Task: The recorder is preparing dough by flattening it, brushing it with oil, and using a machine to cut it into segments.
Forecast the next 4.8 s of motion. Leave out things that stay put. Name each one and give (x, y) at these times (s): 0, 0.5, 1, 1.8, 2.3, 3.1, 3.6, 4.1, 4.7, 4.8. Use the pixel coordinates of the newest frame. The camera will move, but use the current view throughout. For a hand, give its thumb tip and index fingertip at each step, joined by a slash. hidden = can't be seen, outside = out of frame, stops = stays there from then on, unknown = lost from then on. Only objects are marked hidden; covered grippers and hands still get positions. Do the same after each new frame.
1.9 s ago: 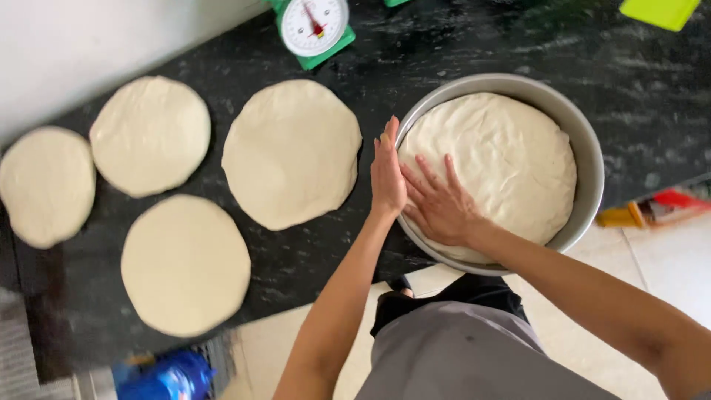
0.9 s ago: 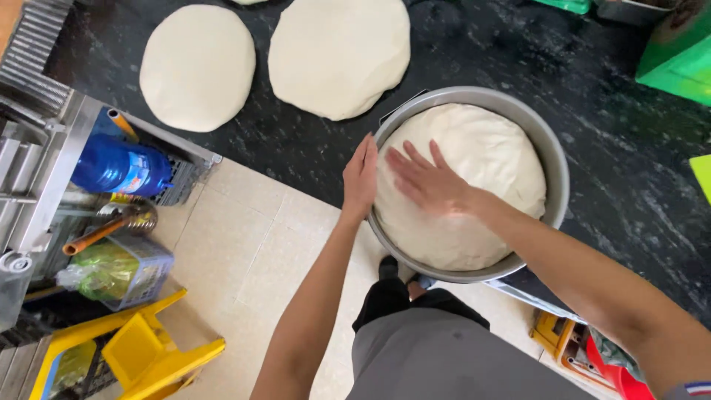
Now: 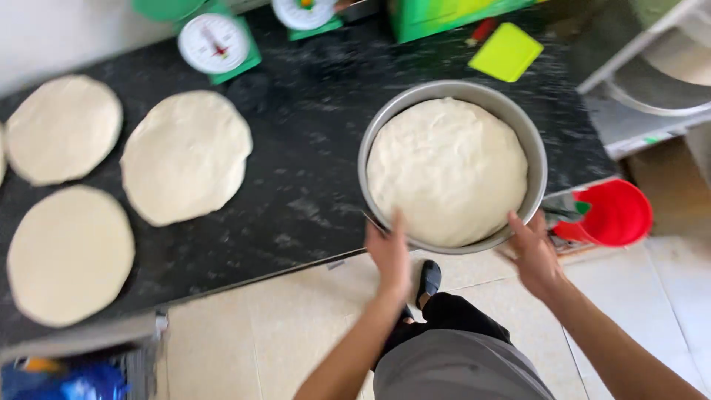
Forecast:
round grey metal pan: (452, 167) (623, 171) outside outside outside stops
flat round of dough: (447, 171) (575, 177) outside hidden hidden hidden hidden hidden hidden hidden
left hand: (400, 212)/(393, 210) (518, 211)/(511, 218) (683, 192)/(671, 193) (612, 113)/(581, 100) (604, 115)/(574, 98) (611, 115)/(601, 107) unknown
right hand: (515, 212)/(526, 201) (629, 240)/(623, 238) outside outside/(707, 91) (632, 160)/(623, 153) (636, 164)/(630, 155) (632, 93)/(620, 77) (631, 78)/(617, 66) outside outside

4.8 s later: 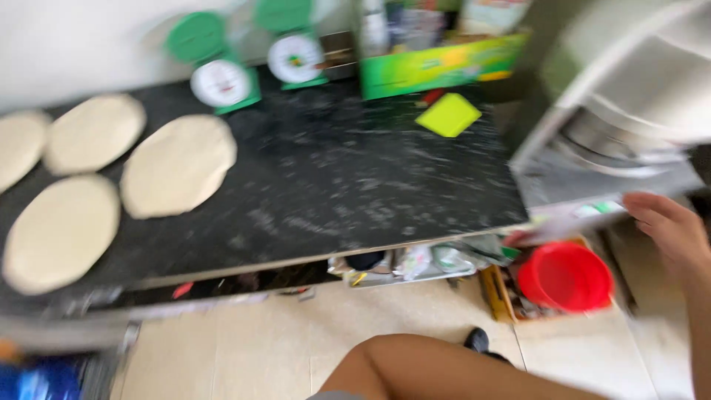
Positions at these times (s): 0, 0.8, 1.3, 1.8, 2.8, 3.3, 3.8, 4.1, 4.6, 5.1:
round grey metal pan: (611, 150) (611, 150) (611, 150) (611, 150) (640, 186) (675, 283) (318, 282) (164, 308) outside outside
flat round of dough: hidden hidden hidden hidden (599, 199) (639, 286) (349, 251) (216, 276) (50, 258) outside
left hand: (567, 172)/(566, 162) (546, 207)/(524, 187) (542, 213)/(524, 206) (542, 215)/(527, 210) (554, 204)/(549, 213) (548, 227)/(576, 237) (213, 329)/(244, 295) outside/(112, 371) outside outside
right hand: (637, 210)/(628, 198) (641, 198)/(623, 194) (652, 181)/(627, 187) (655, 177)/(627, 184) (657, 241)/(658, 248) outside unknown

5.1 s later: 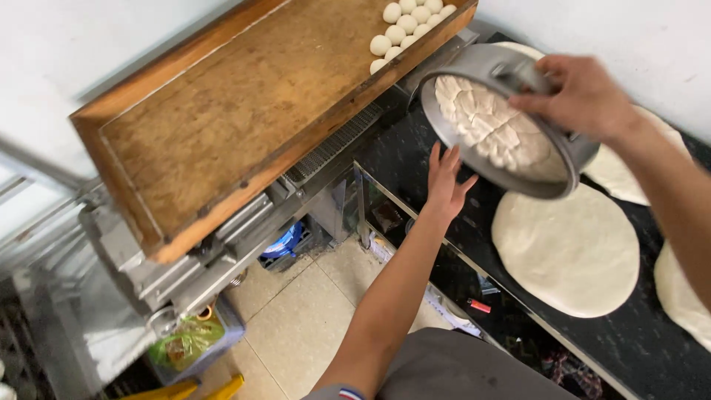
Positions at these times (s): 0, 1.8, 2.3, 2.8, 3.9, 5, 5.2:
round grey metal pan: (505, 120) outside outside hidden hidden hidden hidden
flat round of dough: (494, 128) (438, 173) stops
flat round of dough: (520, 49) (520, 49) (520, 49) (520, 49) (507, 86) (562, 100) (682, 157)
left hand: (454, 152)/(436, 145) (681, 351)/(698, 326) outside (510, 109)/(504, 102) (479, 78)/(468, 78) (521, 110)/(536, 100) (642, 148)/(670, 147)
right hand: (515, 106)/(524, 88) outside outside outside (529, 78)/(528, 81) (565, 155)/(563, 136) (687, 239)/(694, 214)

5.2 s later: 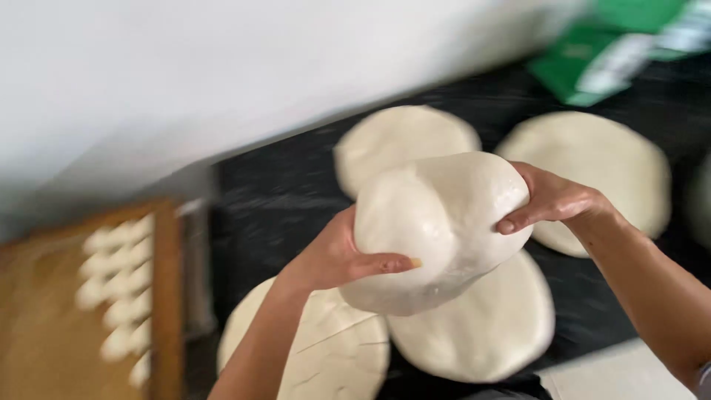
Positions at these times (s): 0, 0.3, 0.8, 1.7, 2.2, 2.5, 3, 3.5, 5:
flat round of dough: (437, 231) outside outside outside outside outside outside outside outside
left hand: (410, 275)/(413, 208) outside (683, 196)/outside outside/(705, 157) outside outside outside outside outside
right hand: (499, 236)/(468, 179) outside outside outside outside outside outside outside outside

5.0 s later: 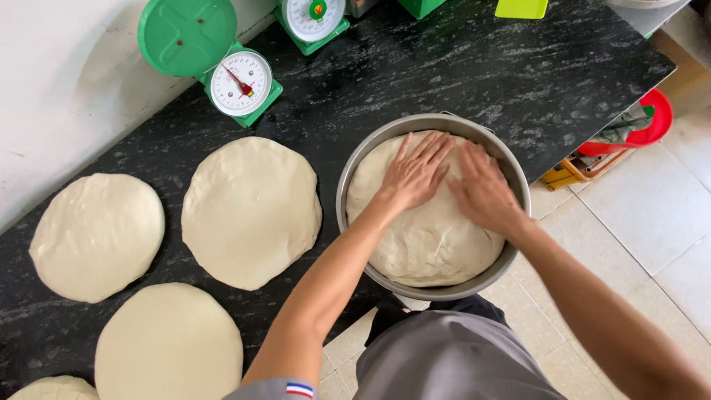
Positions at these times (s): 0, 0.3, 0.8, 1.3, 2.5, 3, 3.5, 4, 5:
round grey metal pan: (433, 207) (433, 207) (433, 207) (427, 202) (432, 200) (419, 207) stops
flat round of dough: (428, 209) (426, 215) (428, 206) (423, 204) (427, 202) (414, 209) stops
left hand: (444, 164)/(448, 135) (440, 180)/(449, 147) (404, 140)/(412, 118) (392, 190)/(365, 172) (452, 191)/(459, 158) (411, 175)/(377, 154) (423, 152)/(431, 141) (419, 186)/(443, 143) (432, 170)/(440, 139)
right hand: (448, 179)/(463, 144) (444, 184)/(457, 156) (497, 171)/(515, 136) (447, 129)/(441, 112) (514, 197)/(520, 190) (428, 123)/(430, 99) (446, 168)/(454, 141) (432, 193)/(442, 153) (425, 186)/(456, 152)

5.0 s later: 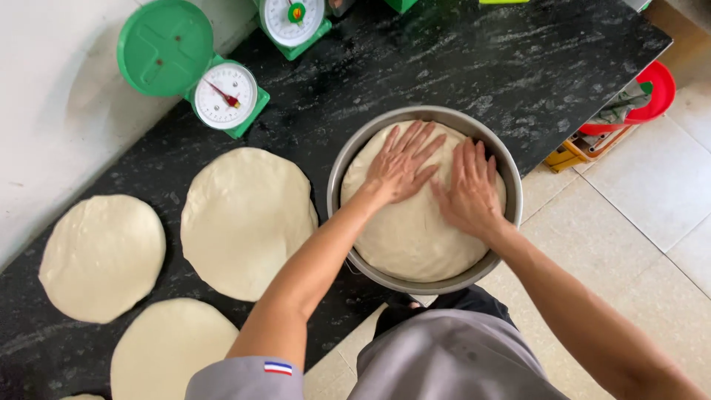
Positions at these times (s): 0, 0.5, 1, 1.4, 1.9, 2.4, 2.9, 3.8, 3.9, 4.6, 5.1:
round grey metal pan: (424, 200) (424, 200) (424, 200) (424, 200) (417, 201) (409, 205) (425, 198) (431, 197) stops
left hand: (439, 163)/(444, 130) (412, 147)/(419, 132) (399, 166)/(400, 134) (397, 164)/(387, 137) (337, 180)/(355, 161) (320, 203)/(329, 176) (357, 194)/(340, 173) (429, 222)/(401, 191) (427, 187)/(412, 153) (422, 162)/(420, 128) (408, 157)/(404, 127)
right hand: (433, 179)/(462, 143) (419, 167)/(437, 134) (404, 164)/(418, 127) (398, 170)/(402, 133) (368, 191)/(364, 158) (362, 213)/(355, 178) (400, 205)/(389, 168) (441, 110)/(429, 89) (427, 125)/(419, 95) (423, 167)/(430, 128) (415, 163)/(419, 126)

